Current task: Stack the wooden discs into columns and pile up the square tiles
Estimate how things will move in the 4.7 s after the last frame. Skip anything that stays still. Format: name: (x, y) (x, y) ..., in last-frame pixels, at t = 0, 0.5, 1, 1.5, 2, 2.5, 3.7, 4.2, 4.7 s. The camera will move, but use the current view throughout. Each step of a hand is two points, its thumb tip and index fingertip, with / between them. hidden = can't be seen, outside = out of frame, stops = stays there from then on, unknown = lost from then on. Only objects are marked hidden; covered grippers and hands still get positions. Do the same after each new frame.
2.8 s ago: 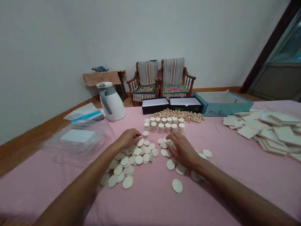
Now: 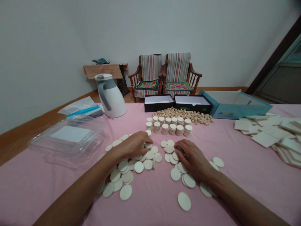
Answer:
pale wooden disc: (147, 138) (146, 131) (147, 131) (147, 132) (147, 132) hidden hidden hidden hidden
pale wooden disc: hidden hidden hidden hidden (142, 145) (146, 131) (147, 131) hidden hidden
pale wooden disc: hidden hidden hidden hidden hidden hidden (142, 143) (145, 131) (147, 128)

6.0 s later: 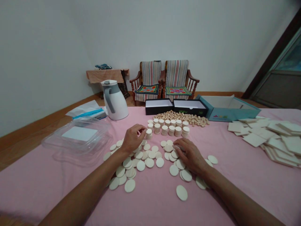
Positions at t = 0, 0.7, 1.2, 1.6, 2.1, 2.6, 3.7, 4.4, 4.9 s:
pale wooden disc: hidden hidden hidden (167, 146) (167, 147) (156, 138) (156, 139) hidden hidden
pale wooden disc: hidden hidden hidden hidden hidden hidden (161, 148) (156, 138) (157, 138)
right hand: (176, 148)/(173, 147) (168, 144)/(167, 141) (167, 146)/(162, 143) (169, 148)/(165, 147) (168, 151)/(164, 144) (156, 141)/(155, 134) (162, 151)/(163, 148) (159, 139)/(158, 136) (170, 153)/(163, 150)

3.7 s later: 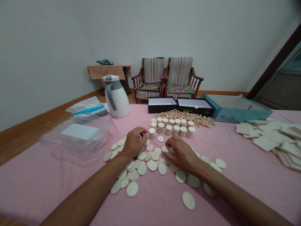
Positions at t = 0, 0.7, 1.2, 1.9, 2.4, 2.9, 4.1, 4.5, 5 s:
pale wooden disc: (165, 149) (160, 138) (160, 138) hidden hidden hidden hidden hidden hidden
pale wooden disc: hidden hidden (169, 152) (160, 137) (159, 137) (159, 137) hidden hidden hidden
right hand: (166, 152)/(167, 148) (163, 139)/(162, 136) (175, 154)/(167, 152) (161, 139)/(161, 134) (168, 143)/(167, 148) (167, 143)/(163, 143) (163, 155)/(156, 150) (163, 154)/(162, 149) (165, 151)/(162, 148)

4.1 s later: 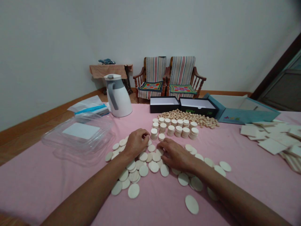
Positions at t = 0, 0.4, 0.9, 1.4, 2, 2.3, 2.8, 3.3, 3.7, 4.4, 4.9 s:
pale wooden disc: (160, 152) (162, 151) (162, 150) (162, 135) (162, 135) (162, 135) hidden hidden hidden hidden hidden
pale wooden disc: hidden hidden hidden (170, 161) (170, 160) (168, 151) (162, 135) stops
right hand: (165, 156)/(158, 151) (165, 155)/(165, 149) (167, 152)/(164, 149) (164, 137)/(162, 132) (173, 165)/(167, 159) (170, 156)/(167, 149) (166, 138)/(164, 134) (172, 139)/(168, 139) (169, 140)/(166, 140) (182, 153)/(171, 150) (176, 148)/(170, 147)

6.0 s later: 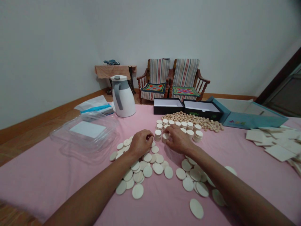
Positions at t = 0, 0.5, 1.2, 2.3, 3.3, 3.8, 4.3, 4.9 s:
pale wooden disc: (155, 149) (155, 149) (167, 145) (167, 134) stops
pale wooden disc: hidden hidden hidden hidden hidden (186, 165) (184, 165) (172, 153)
right hand: (168, 139)/(165, 135) (161, 152)/(153, 154) (171, 149)/(167, 151) (168, 137)/(169, 134) (171, 145)/(168, 147) (172, 143)/(169, 145) (192, 170)/(180, 166) (178, 156)/(173, 150)

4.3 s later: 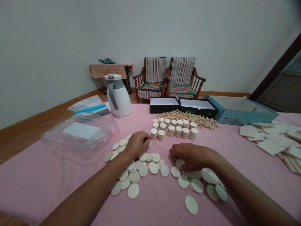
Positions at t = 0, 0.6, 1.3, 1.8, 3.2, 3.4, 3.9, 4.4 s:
pale wooden disc: (180, 163) (169, 152) (162, 131) stops
pale wooden disc: hidden hidden hidden (186, 142) (168, 139) stops
right hand: (187, 168)/(176, 164) (174, 154)/(169, 149) (164, 134)/(164, 131) (186, 143)/(184, 142) (175, 145)/(171, 148) (184, 146)/(177, 145) (180, 152)/(177, 151) (184, 152)/(176, 148)

